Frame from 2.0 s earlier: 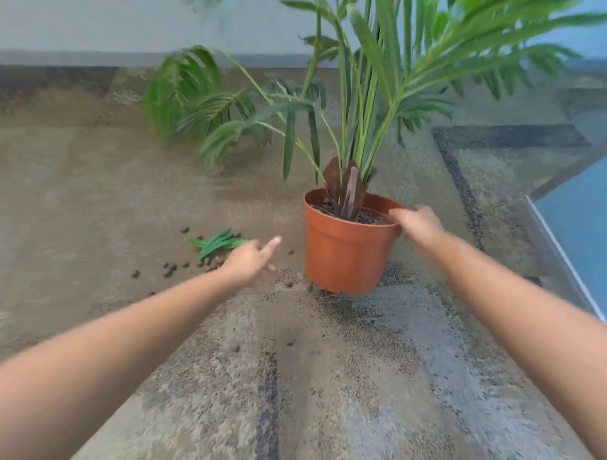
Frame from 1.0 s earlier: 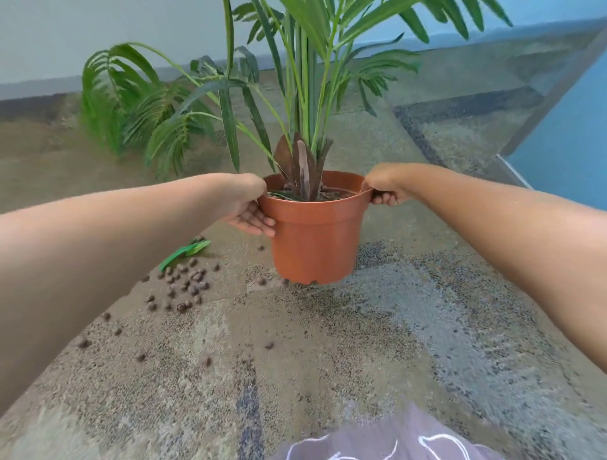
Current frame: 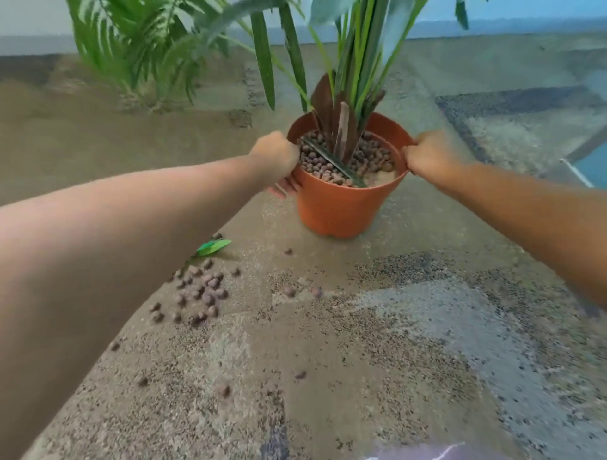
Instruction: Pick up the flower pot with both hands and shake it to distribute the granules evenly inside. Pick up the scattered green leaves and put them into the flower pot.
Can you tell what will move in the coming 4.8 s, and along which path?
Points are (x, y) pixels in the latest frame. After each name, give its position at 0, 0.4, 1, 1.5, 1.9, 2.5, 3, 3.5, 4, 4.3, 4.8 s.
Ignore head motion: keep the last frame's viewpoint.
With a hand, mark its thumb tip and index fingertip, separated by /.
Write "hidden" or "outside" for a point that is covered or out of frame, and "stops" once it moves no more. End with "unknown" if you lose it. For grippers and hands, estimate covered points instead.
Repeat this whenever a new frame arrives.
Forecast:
bunch of loose green leaves: (211, 248) (211, 248) (211, 248) (211, 248) (197, 245) (263, 270) (300, 295) (292, 295) (276, 292) (287, 297) (328, 214)
left hand: (290, 153)/(296, 175) (268, 170)/(264, 173) (169, 226)/(164, 222) (169, 248)/(164, 230) (181, 253)/(180, 248) (258, 280)/(257, 275) (154, 258)/(159, 246) (145, 243)/(153, 230) (231, 266)/(235, 258) (277, 287)/(273, 256) (285, 326)/(269, 291)
right hand: (413, 152)/(410, 162) (403, 154)/(400, 160) (352, 265)/(363, 248) (286, 262)/(279, 241) (276, 265)/(268, 247) (261, 260)/(263, 256) (298, 277)/(287, 279) (297, 274)/(280, 277) (277, 280)/(266, 275) (283, 279)/(268, 278) (318, 217)/(313, 211)

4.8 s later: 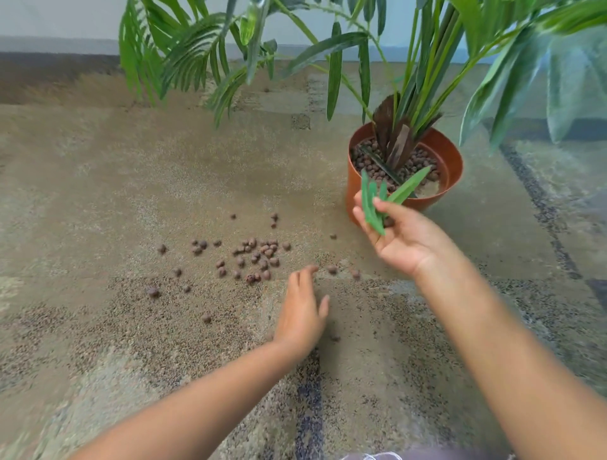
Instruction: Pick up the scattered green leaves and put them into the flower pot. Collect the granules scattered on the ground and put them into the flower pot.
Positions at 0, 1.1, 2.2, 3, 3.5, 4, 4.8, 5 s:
bunch of loose green leaves: (381, 199) (394, 185) (404, 189) stops
left hand: (327, 295)/(317, 265) (343, 331)/(339, 324) (284, 336)/(283, 326) (332, 300)/(332, 294) (187, 279)/(178, 267) (206, 288)/(202, 283) (186, 253)/(197, 226) (174, 262)/(173, 243)
right hand: (374, 199)/(369, 195) (402, 165)/(396, 168) (345, 288)/(324, 298) (331, 280)/(314, 284) (335, 285)/(321, 285) (329, 288)/(315, 288) (344, 287)/(323, 291) (339, 288)/(321, 292)

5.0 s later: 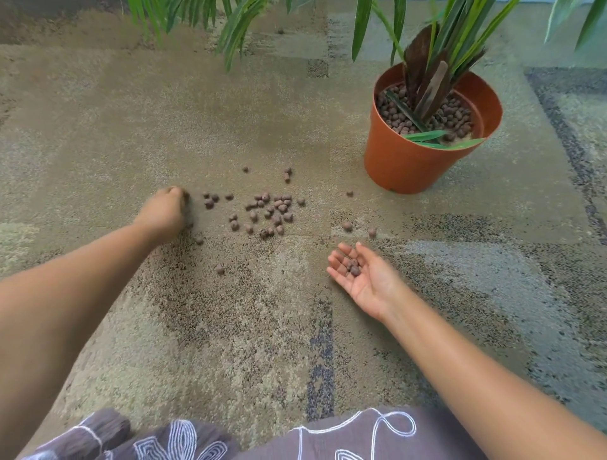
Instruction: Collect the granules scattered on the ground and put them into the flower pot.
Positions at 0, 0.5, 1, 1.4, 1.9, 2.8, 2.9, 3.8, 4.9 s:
handful of brown clay granules: (354, 267) (354, 266) (349, 248) (322, 249) (312, 254) (308, 248) (309, 247) (361, 242) hidden
left hand: (186, 215)/(184, 196) (182, 219)/(175, 209) (348, 221)/(345, 220) (319, 233)/(331, 233) (309, 236)/(326, 237) (307, 228)/(321, 228) (308, 228)/(317, 226) (368, 198)/(388, 195) (212, 187)/(216, 175)
right hand: (355, 245)/(336, 248) (353, 246)/(335, 247) (352, 225)/(333, 226) (338, 205)/(314, 214) (357, 241)/(348, 216) (335, 238)/(325, 232) (314, 245)/(306, 229) (359, 222)/(358, 221) (418, 166)/(408, 165)

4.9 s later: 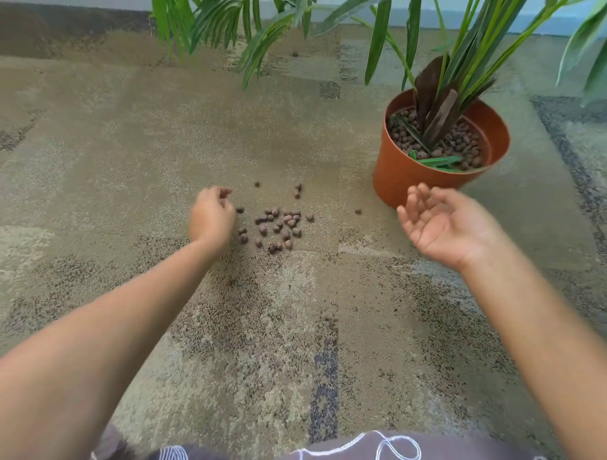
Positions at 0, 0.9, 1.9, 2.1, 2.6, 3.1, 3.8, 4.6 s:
left hand: (224, 200)/(228, 189) (322, 222)/(325, 220) (297, 200)/(300, 200) (328, 213)/(333, 213) (367, 229)/(367, 222) (358, 224)/(363, 210) (343, 251)/(343, 235) (277, 232)/(266, 193)
right hand: (428, 188)/(418, 187) (375, 246)/(350, 250) (375, 245)/(344, 252) (371, 246)/(344, 251) (367, 250)/(348, 250) (370, 253)/(350, 251) (385, 229)/(385, 229) (367, 255)/(365, 257)

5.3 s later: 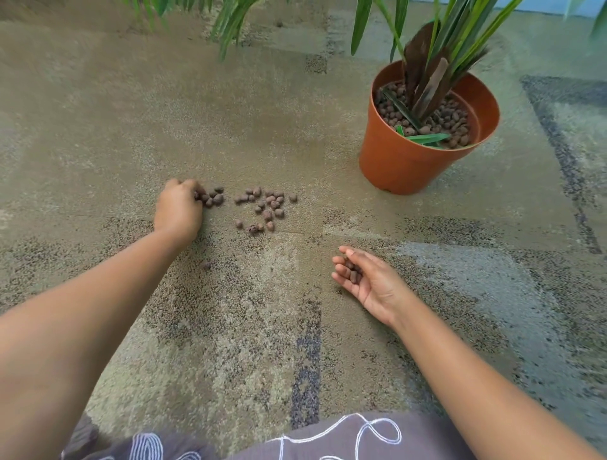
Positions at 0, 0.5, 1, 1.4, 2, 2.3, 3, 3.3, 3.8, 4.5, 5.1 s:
handful of brown clay granules: (353, 272) (353, 272) (347, 262) (367, 237) (433, 124) hidden hidden hidden hidden hidden hidden
left hand: (193, 198)/(201, 195) (233, 195)/(242, 190) (344, 243)/(352, 240) (289, 212)/(306, 200) (353, 123)/(364, 116) (255, 182)/(259, 178) (189, 234)/(183, 231) (211, 242)/(209, 240) (348, 250)/(341, 240) (197, 268)/(193, 266) (236, 256)/(224, 258)
right hand: (345, 253)/(337, 250) (344, 254)/(337, 248) (349, 239)/(330, 236) (372, 218)/(362, 213) (495, 92)/(431, 106) (456, 122)/(417, 122) (352, 252)/(335, 249) (351, 252)/(334, 250) (345, 252)/(337, 253) (342, 258)/(327, 258) (339, 259)/(322, 257)

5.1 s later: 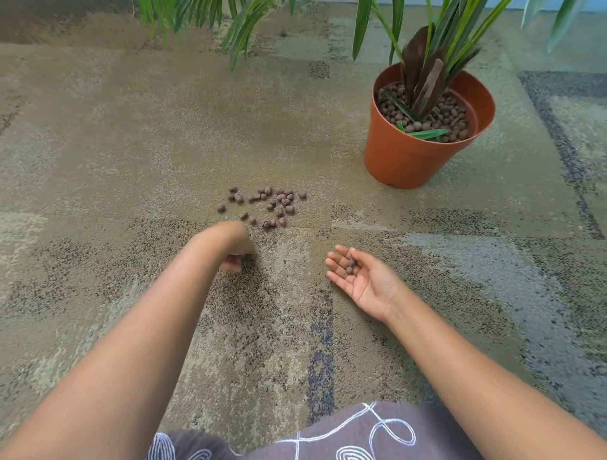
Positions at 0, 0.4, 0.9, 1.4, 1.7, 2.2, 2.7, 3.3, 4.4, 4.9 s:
handful of brown clay granules: (351, 267) (341, 264) (343, 263) (341, 261) (341, 262) (344, 256) (363, 234) (388, 204) hidden hidden
left hand: (252, 250)/(239, 253) (337, 257)/(326, 261) (220, 213)/(225, 179) (225, 204)/(228, 189) (224, 201)/(228, 191) (316, 215)/(321, 209) (368, 234)/(371, 220) (375, 187)/(389, 189) (225, 206)/(231, 184) (235, 193)/(239, 192)
right hand: (348, 250)/(332, 249) (341, 247)/(322, 246) (348, 247)/(328, 249) (347, 246)/(328, 247) (346, 247)/(327, 249) (352, 237)/(332, 240) (369, 222)/(361, 223) (393, 189)/(381, 177) (421, 131)/(397, 137) (367, 213)/(349, 219)

